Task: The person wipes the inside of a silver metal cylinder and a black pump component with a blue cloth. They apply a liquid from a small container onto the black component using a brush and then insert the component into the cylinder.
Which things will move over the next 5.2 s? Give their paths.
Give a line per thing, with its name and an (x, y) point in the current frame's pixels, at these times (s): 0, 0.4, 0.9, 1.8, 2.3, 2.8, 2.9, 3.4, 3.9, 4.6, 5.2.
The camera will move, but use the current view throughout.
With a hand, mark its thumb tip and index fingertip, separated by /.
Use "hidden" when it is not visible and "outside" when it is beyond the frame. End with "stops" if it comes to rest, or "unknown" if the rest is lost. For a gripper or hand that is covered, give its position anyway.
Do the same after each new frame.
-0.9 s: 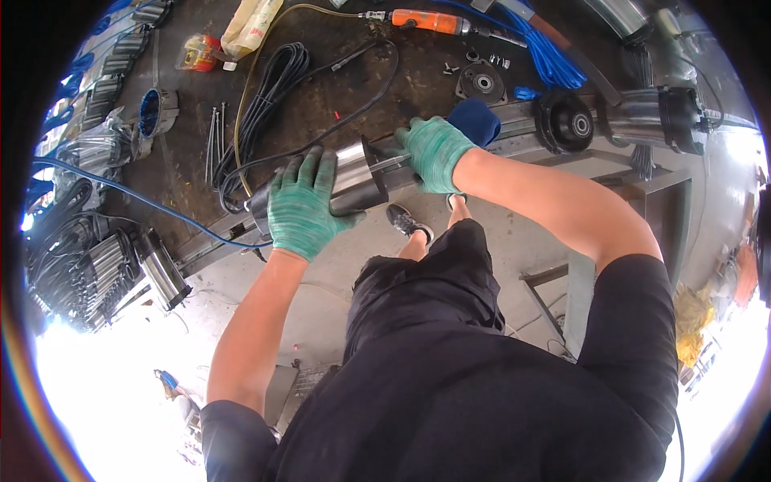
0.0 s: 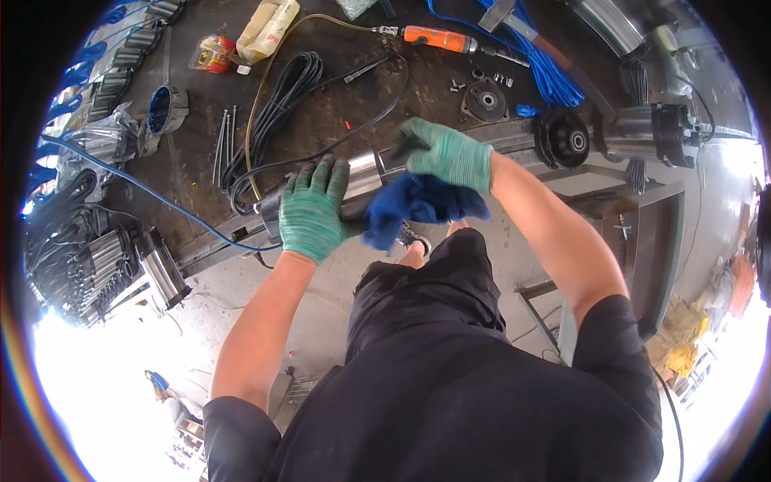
blue cloth: (416, 205) (400, 188) (400, 195) (625, 38) (554, 18) stops
round black pump component with bearing: (561, 139) (561, 139) (561, 139) (561, 139) (561, 139) (561, 139) (561, 139) (565, 141) (506, 166) (455, 159) (453, 160)
left hand: (360, 221)/(340, 161) (359, 221)/(340, 161) (362, 207)/(333, 153) (366, 214)/(335, 153) (356, 216)/(327, 157) (357, 218)/(327, 158) (358, 217)/(328, 156) (360, 215)/(330, 152) (361, 214)/(328, 154) (366, 223)/(343, 181) (255, 211)/(267, 193)
right hand: (408, 173)/(394, 161) (376, 136)/(376, 147) (372, 155)/(361, 122) unknown

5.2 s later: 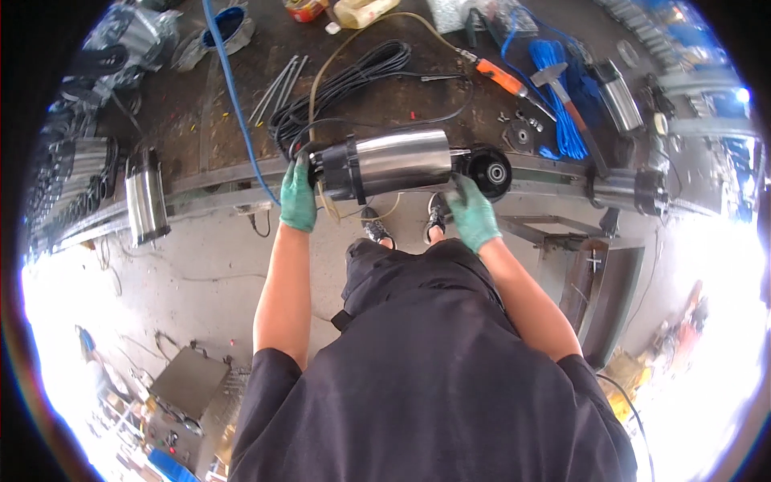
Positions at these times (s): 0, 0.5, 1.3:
silver metal cylinder with black end cap: (385, 165) (390, 174) (479, 181)
left hand: (296, 159)/(310, 148) (289, 155)/(315, 143) (473, 117)/(435, 114)
right hand: (448, 193)/(451, 180) (451, 191)/(444, 195) (501, 191)/(486, 197)

